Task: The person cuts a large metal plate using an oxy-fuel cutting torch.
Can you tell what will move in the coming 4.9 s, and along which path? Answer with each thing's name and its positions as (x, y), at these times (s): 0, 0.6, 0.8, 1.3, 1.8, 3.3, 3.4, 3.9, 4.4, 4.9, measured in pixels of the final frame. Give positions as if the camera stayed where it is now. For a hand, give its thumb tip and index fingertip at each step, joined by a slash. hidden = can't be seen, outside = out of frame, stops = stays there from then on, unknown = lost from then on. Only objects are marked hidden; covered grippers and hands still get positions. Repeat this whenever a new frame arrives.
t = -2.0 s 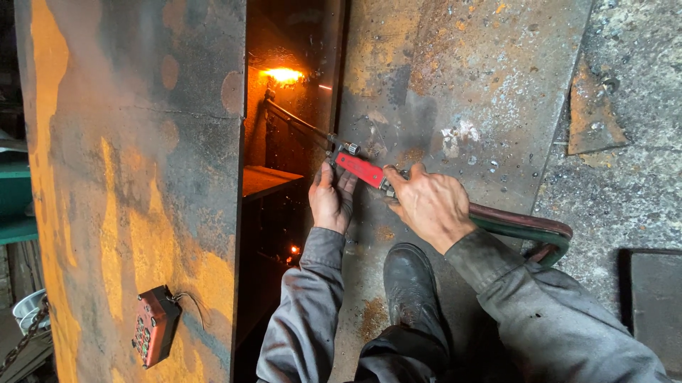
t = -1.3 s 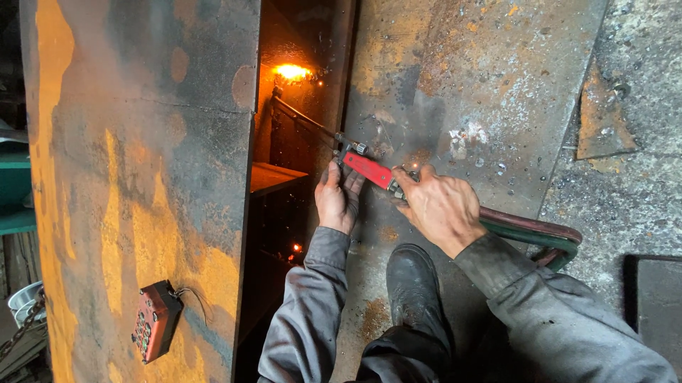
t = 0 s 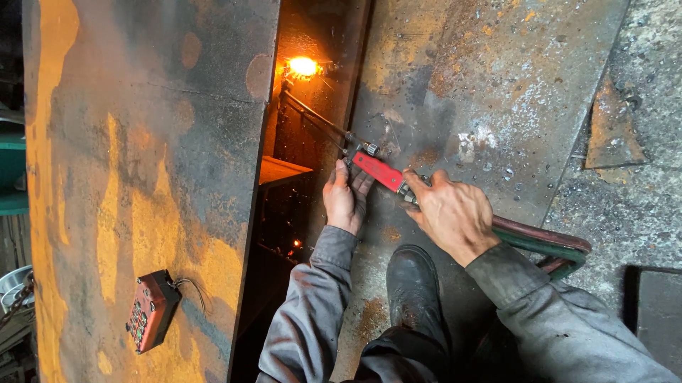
red-handled cutting torch with hoses: (377, 170) (379, 171) (379, 172) (381, 173) (384, 173) (385, 175) stops
left hand: (337, 162)/(352, 156) (338, 163)/(355, 157) (338, 163)/(355, 158) (340, 164)/(358, 161) (342, 164)/(359, 159) (344, 165)/(360, 162) stops
right hand: (410, 215)/(408, 172) (413, 217)/(411, 173) (412, 217)/(409, 173) (415, 219)/(413, 174) (416, 218)/(415, 174) (416, 220)/(418, 177) (416, 219)/(419, 176) (418, 222)/(419, 177) stops

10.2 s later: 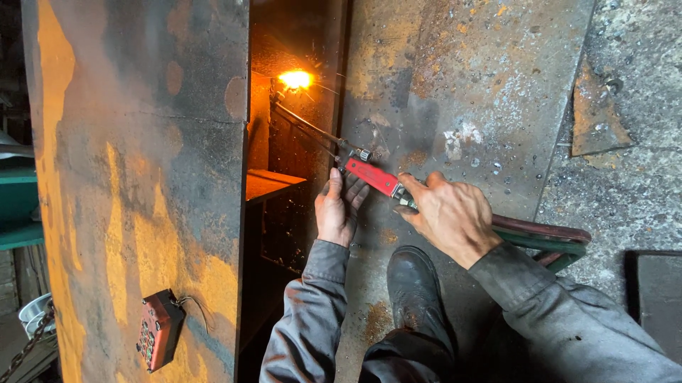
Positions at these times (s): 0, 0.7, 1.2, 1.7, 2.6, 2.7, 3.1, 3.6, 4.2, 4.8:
left hand: (331, 172)/(349, 170) (333, 169)/(351, 167) (333, 169)/(352, 168) (333, 168)/(355, 169) (331, 170)/(355, 173) (331, 170)/(354, 173) (330, 170)/(354, 174) (331, 173)/(356, 178) (334, 177)/(362, 183) (413, 246)/(424, 279)

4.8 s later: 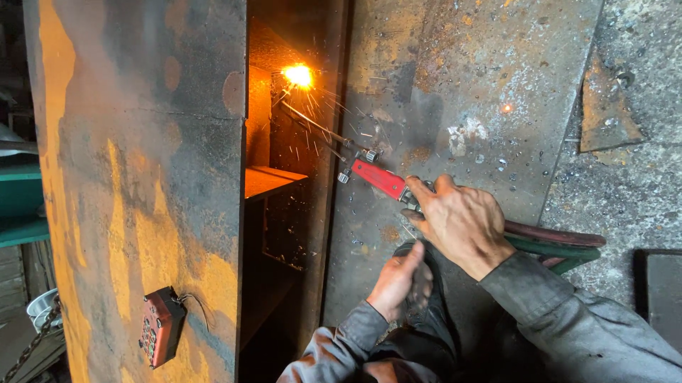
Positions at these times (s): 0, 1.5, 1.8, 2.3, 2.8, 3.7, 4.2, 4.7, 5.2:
left hand: (414, 243)/(425, 276) (446, 276)/(439, 307) (446, 275)/(439, 306) (446, 274)/(439, 306) (441, 269)/(439, 300) (334, 181)/(357, 174) stops

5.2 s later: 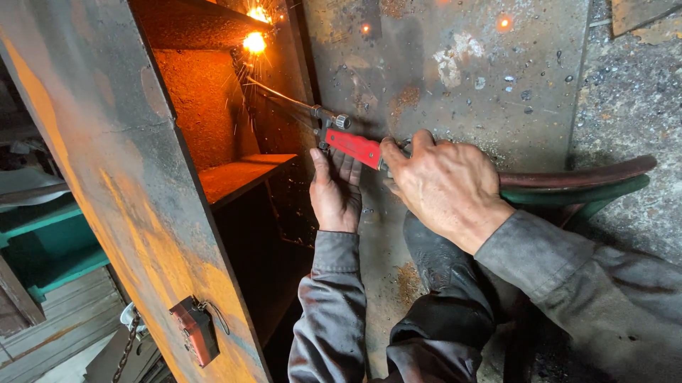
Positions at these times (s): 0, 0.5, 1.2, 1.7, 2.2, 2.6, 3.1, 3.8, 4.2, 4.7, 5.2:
right hand: (396, 187)/(391, 141) (395, 191)/(394, 145) (397, 190)/(397, 144) (398, 194)/(395, 145) (398, 191)/(398, 147) (398, 192)/(399, 147) (397, 189)/(398, 146) (398, 193)/(399, 150) (397, 196)/(401, 152) (401, 199)/(398, 151) (409, 201)/(399, 151)

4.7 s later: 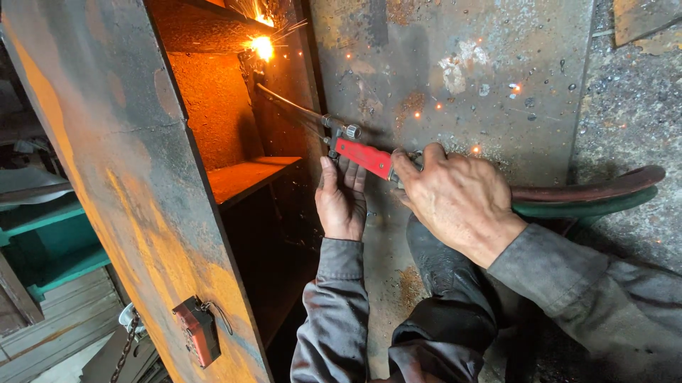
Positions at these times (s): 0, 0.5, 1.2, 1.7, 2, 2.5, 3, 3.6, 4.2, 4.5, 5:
red-handled cutting torch with hoses: (362, 155) (367, 160) (374, 165) (378, 165) (382, 166) (392, 161) (390, 157) (373, 155) stops
left hand: (321, 161)/(339, 148) (325, 164)/(343, 149) (331, 169)/(350, 154) (334, 169)/(353, 155) (338, 170)/(356, 157) (342, 166)/(358, 156) (341, 164)/(357, 153) (326, 162)/(345, 149) stops
right hand: (405, 202)/(403, 154) (413, 203)/(404, 154) (424, 213)/(411, 159) (426, 217)/(414, 158) (431, 218)/(419, 158) (443, 217)/(434, 154) (439, 210)/(432, 150) (425, 202)/(415, 145) (430, 210)/(421, 153) (433, 211)/(423, 153) (431, 205)/(418, 146)

